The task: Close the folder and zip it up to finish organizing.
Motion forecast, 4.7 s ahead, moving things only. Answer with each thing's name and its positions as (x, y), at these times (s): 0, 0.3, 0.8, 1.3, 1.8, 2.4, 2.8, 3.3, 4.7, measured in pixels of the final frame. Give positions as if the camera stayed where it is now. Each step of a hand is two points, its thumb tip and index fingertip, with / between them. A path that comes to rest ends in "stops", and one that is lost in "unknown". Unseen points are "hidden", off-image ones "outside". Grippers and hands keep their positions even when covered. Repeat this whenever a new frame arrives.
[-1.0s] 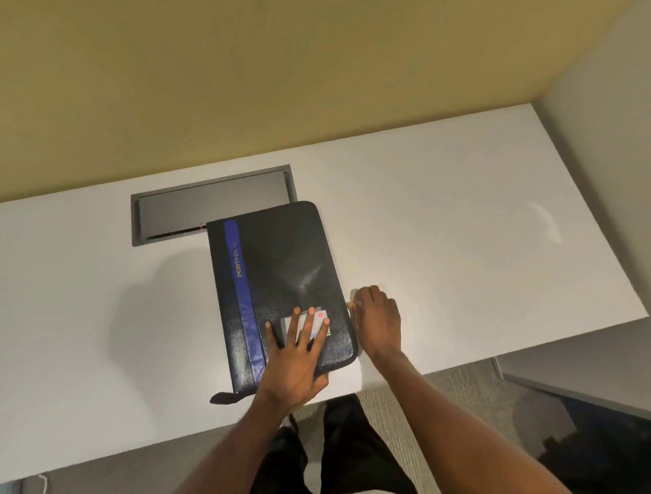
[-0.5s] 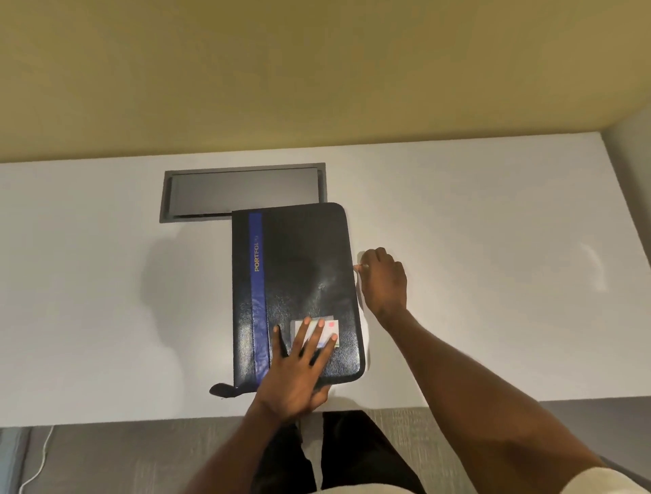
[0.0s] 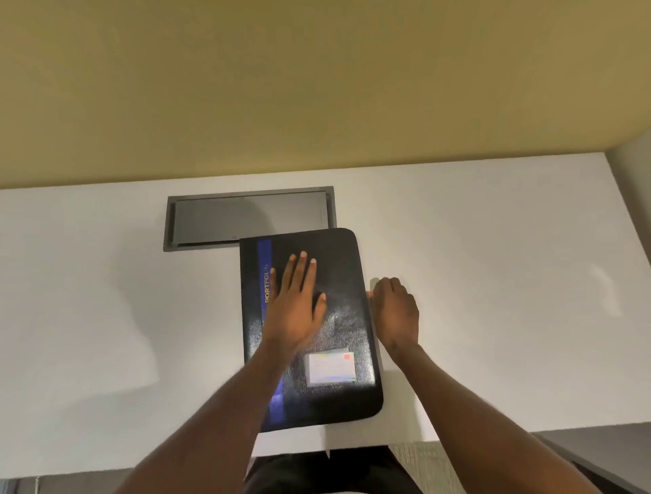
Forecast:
black portfolio folder with blue stripe: (309, 325) (308, 326) (308, 321) (310, 320) (309, 319) (308, 321) (311, 324) (313, 336) (244, 290)
left hand: (322, 294)/(311, 261) (317, 244)/(303, 222) (314, 246)/(302, 229) (317, 243)/(306, 228) (316, 249)/(307, 231) (327, 255)/(315, 243) (312, 260)/(303, 248) (278, 286)/(257, 260) (197, 287)/(189, 288)
right hand: (376, 295)/(378, 297) (377, 298)/(380, 303) (374, 276)/(379, 277) (357, 228)/(356, 225) (313, 224)/(310, 219) (269, 231)/(262, 228) (270, 214)/(260, 206) (336, 274)/(354, 246) (284, 293)/(300, 277)

